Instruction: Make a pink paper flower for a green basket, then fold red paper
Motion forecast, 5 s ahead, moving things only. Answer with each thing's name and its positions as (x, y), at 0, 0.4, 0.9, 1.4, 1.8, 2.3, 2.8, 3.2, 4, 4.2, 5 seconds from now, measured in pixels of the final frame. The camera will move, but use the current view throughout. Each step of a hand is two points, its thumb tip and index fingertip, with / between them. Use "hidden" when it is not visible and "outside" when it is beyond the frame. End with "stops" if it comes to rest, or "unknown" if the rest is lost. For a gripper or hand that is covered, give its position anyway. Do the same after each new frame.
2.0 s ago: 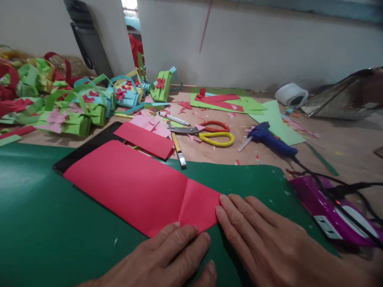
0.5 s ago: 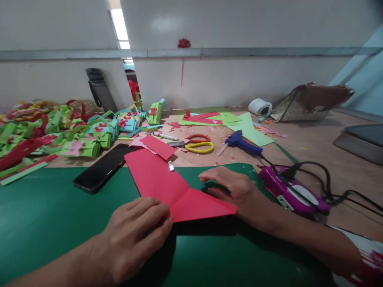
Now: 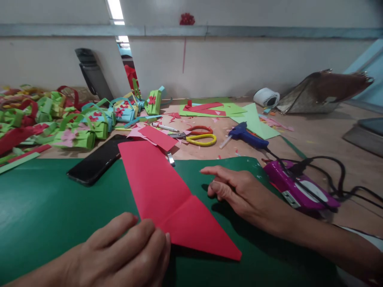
large red paper sheet: (166, 199) (165, 203) (183, 162) (220, 250) (202, 239) (200, 248) (200, 241) (209, 259) (182, 165) (176, 166) (175, 167)
right hand: (210, 182)/(198, 175) (195, 208)/(189, 169) (209, 180)/(217, 121) (208, 191)/(191, 188) (227, 216)/(198, 207) (219, 263)/(192, 217) (192, 193)/(184, 171) (213, 207)/(186, 188) (198, 206)/(200, 154) (196, 195)/(197, 151) (195, 191)/(198, 151)

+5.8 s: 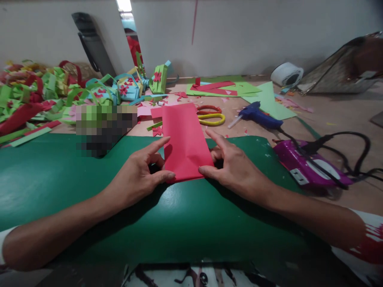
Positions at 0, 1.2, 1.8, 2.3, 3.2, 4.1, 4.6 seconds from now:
left hand: (176, 171)/(170, 136) (175, 175)/(174, 145) (174, 177)/(183, 181) (176, 177)/(186, 182) (150, 184)/(170, 190) (166, 204)/(177, 195) (200, 217)/(204, 182)
right hand: (203, 167)/(203, 130) (204, 168)/(202, 130) (207, 168)/(204, 131) (207, 167)/(205, 128) (208, 180)/(177, 183) (247, 185)/(206, 180) (235, 191)/(210, 180)

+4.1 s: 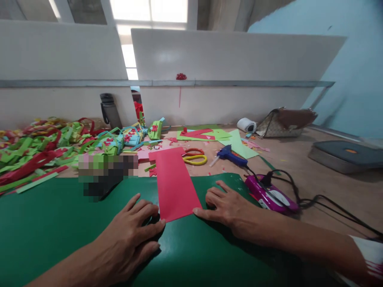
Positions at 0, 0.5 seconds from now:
left hand: (158, 241)/(168, 231) (188, 253)/(191, 217)
right hand: (224, 216)/(192, 214) (215, 222)/(195, 214)

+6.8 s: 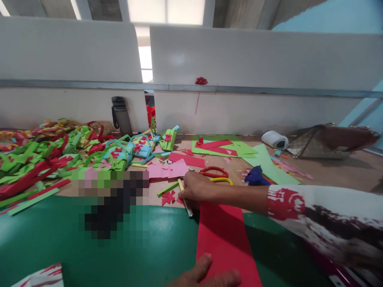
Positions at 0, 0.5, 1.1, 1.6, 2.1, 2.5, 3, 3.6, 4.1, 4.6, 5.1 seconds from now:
large red paper sheet: hidden hidden (207, 240) (195, 247) (194, 250) (192, 249) (191, 243) (192, 232) (196, 228) (196, 230) (194, 222)
yellow craft knife: (186, 199) (187, 198) (177, 147) (252, 248) (251, 251) (253, 247) (236, 252) (245, 248) (231, 228) (228, 221) (230, 230)
right hand: (181, 194)/(184, 188) (189, 188)/(191, 181) (180, 163)/(176, 161) (268, 262)/(244, 240) (266, 258)/(246, 237) (266, 255)/(249, 238) (250, 266)/(234, 252) (260, 263)/(241, 243) (225, 247)/(223, 244) (224, 237)/(236, 254) (226, 244)/(223, 245)

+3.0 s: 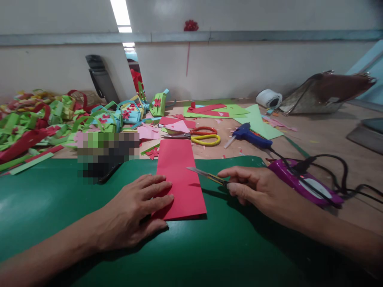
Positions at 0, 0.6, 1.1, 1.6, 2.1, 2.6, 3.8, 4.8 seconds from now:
large red paper sheet: (180, 179) (178, 166) (182, 163) (183, 167) (180, 160) (181, 168) (182, 171) (180, 167)
yellow craft knife: (216, 179) (224, 175) (212, 158) (211, 155) (212, 160) (246, 179) (219, 199) (216, 205)
left hand: (166, 222)/(175, 200) (165, 190)/(167, 196) (169, 178)/(165, 189) (169, 179)/(169, 175) (162, 185)/(167, 187) (159, 195)/(166, 200) (172, 213)/(176, 210) (187, 191)/(191, 195)
right hand: (225, 185)/(215, 180) (234, 181)/(222, 174) (205, 171)/(204, 171) (206, 168)/(215, 177) (206, 169)/(204, 172) (252, 185)/(243, 184) (228, 202)/(229, 206) (235, 208)/(220, 208)

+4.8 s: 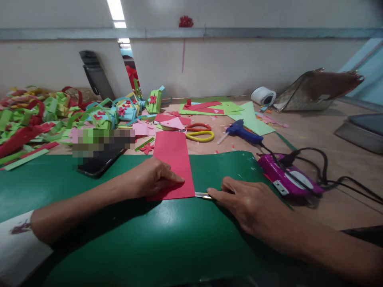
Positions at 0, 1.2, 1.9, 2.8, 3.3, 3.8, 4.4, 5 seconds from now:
large red paper sheet: (173, 162) (173, 162) (172, 162) (172, 163) (171, 164) (170, 158) (162, 163) (165, 149)
yellow craft knife: (206, 196) (193, 202) (178, 203) (192, 180) (228, 165) stops
left hand: (179, 184)/(183, 188) (177, 183)/(182, 182) (176, 183)/(182, 181) (174, 174)/(180, 167) (166, 207)/(172, 163) (166, 186)/(170, 166) (133, 190)/(156, 172) (182, 167)/(173, 178)
right hand: (224, 199)/(210, 200) (214, 204)/(198, 205) (194, 204)/(190, 213) (205, 185)/(198, 183) (204, 177)/(198, 182) (191, 179)/(187, 182) (218, 175)/(211, 177) (201, 158)/(202, 171)

